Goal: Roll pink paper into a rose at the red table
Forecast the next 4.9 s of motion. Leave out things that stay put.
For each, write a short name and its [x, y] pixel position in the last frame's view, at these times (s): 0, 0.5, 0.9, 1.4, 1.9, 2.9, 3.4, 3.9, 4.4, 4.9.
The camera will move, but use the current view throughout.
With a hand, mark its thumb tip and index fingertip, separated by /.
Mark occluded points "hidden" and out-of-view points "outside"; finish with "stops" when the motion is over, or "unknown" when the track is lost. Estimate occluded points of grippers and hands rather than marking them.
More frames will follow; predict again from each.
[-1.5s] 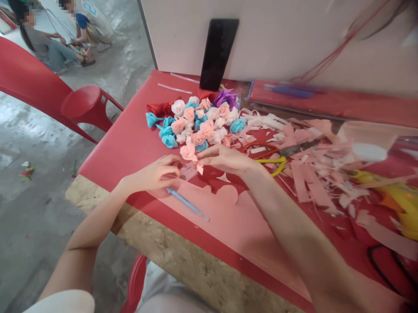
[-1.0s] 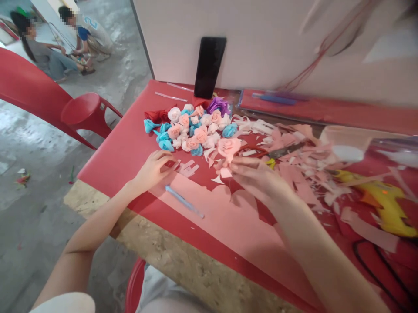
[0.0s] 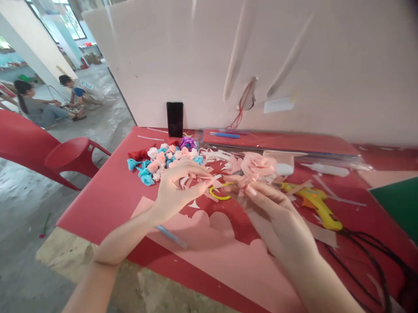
pink paper rose: [258, 167] [240, 183] [240, 184] [242, 184] [238, 183] [241, 197] [257, 186] [262, 183] [273, 176] [245, 177]
pink paper strip: [219, 178] [215, 169] [221, 188] [216, 181] [222, 194] [225, 194] [226, 193] [230, 189] [232, 180] [223, 188]
left hand: [210, 179]/[212, 183] [204, 163]/[198, 165] [226, 193]/[224, 199] [221, 187]/[212, 199] [227, 194]/[230, 206] [232, 207]/[233, 226] [227, 188]/[218, 188] [224, 191]/[223, 190] [218, 177]/[218, 177] [218, 181]/[228, 191]
right hand: [244, 186]/[243, 187] [224, 205]/[222, 212] [228, 207]/[224, 213] [226, 205]/[226, 216] [224, 202]/[224, 210] [225, 222]/[225, 234] [236, 210]/[238, 224] [236, 201]/[240, 201] [245, 194]/[250, 191] [231, 196]/[227, 195]

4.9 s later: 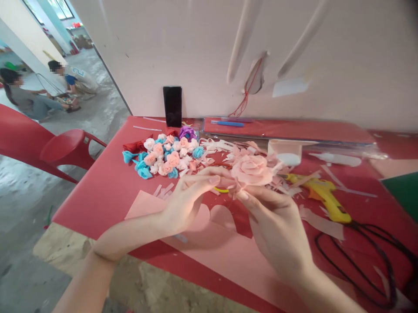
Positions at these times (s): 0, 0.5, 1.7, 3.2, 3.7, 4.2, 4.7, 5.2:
pink paper rose: [252, 170] [255, 176] [247, 176] [237, 173] [239, 172] [237, 168] [242, 168] [233, 170]
pink paper strip: [227, 183] [229, 185] hidden [273, 192] [268, 188] [271, 193] [259, 194] [274, 203]
left hand: [221, 175]/[234, 187] [225, 183]/[235, 197] [249, 196]/[240, 200] [245, 198]/[237, 203] [237, 196]/[243, 200] [237, 195]/[235, 197] [240, 197]/[238, 199] [241, 195]/[229, 200]
right hand: [235, 191]/[231, 190] [237, 194]/[232, 187] [234, 202]/[234, 197] [232, 202]/[227, 198] [229, 202]/[226, 199] [226, 207]/[223, 209] [232, 206]/[230, 212] unknown

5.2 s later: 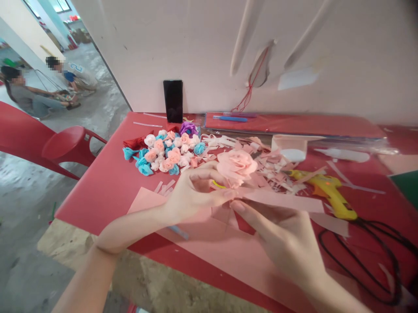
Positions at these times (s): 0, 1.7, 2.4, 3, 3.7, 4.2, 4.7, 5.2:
pink paper rose: [236, 166] [231, 178] [236, 189] [237, 193] [227, 180] [235, 177] [236, 174] [238, 170]
pink paper strip: [280, 200] [287, 211] [313, 246] [292, 256] [287, 193] [287, 191] [283, 196] [271, 186]
left hand: [245, 192]/[232, 197] [236, 192]/[231, 201] [242, 202]/[232, 206] [246, 210]/[227, 202] [248, 204]/[233, 195] [260, 209]/[241, 208] [252, 202]/[232, 209] [252, 197]/[239, 216]

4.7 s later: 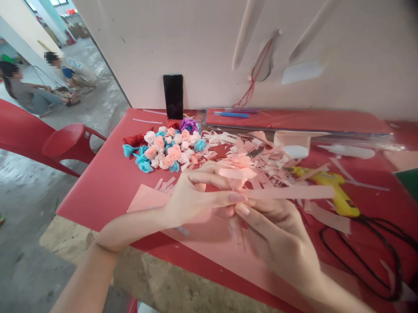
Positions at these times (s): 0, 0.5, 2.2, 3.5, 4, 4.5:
pink paper rose: [238, 170] [240, 166] [236, 185] [230, 174] [233, 175] [235, 176]
pink paper strip: [287, 193] [274, 183] [278, 241] [245, 198] [248, 200] [247, 203]
left hand: [254, 199]/[233, 206] [255, 194]/[241, 213] unknown
right hand: [232, 207]/[227, 219] [233, 200]/[237, 232] [238, 205]/[230, 218] [252, 204]/[241, 215] [250, 206]/[238, 211] [245, 209]/[244, 239]

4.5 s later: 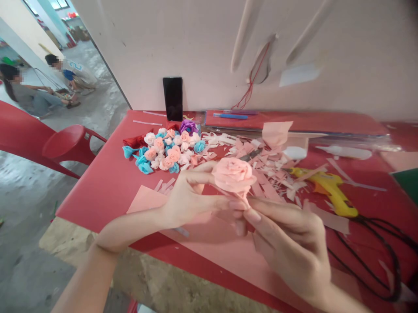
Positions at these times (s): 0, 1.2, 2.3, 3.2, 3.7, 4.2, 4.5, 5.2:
pink paper rose: [234, 177] [237, 178] [243, 176] [242, 175] [247, 177] [245, 173] [250, 177] [258, 184]
left hand: [259, 208]/[238, 207] [249, 202]/[236, 201] unknown
right hand: [244, 210]/[242, 239] [236, 201]/[233, 219] [236, 204]/[231, 221] [231, 203]/[232, 205] [235, 200]/[236, 217] [233, 203]/[229, 214] [233, 202]/[228, 212] [228, 205]/[229, 223]

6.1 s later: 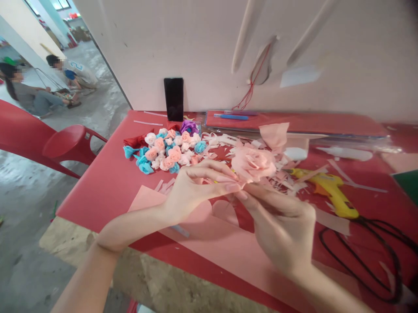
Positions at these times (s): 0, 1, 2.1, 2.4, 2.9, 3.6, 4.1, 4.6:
pink paper rose: [253, 163] [246, 173] [250, 165] [252, 165] [248, 165] [247, 175] [255, 175] [246, 175]
left hand: [240, 188]/[238, 186] [241, 193]/[234, 183] [242, 186]/[237, 189] [242, 189]/[236, 187] [243, 193]/[237, 196] [246, 199]/[235, 192] [249, 199]/[239, 196] [248, 200]/[235, 194]
right hand: [233, 193]/[233, 192] [232, 193]/[230, 197] [234, 191]/[231, 191] [234, 192]/[231, 193] [234, 200]/[232, 205] [238, 201]/[234, 209] [239, 203]/[235, 215] [235, 201]/[230, 207]

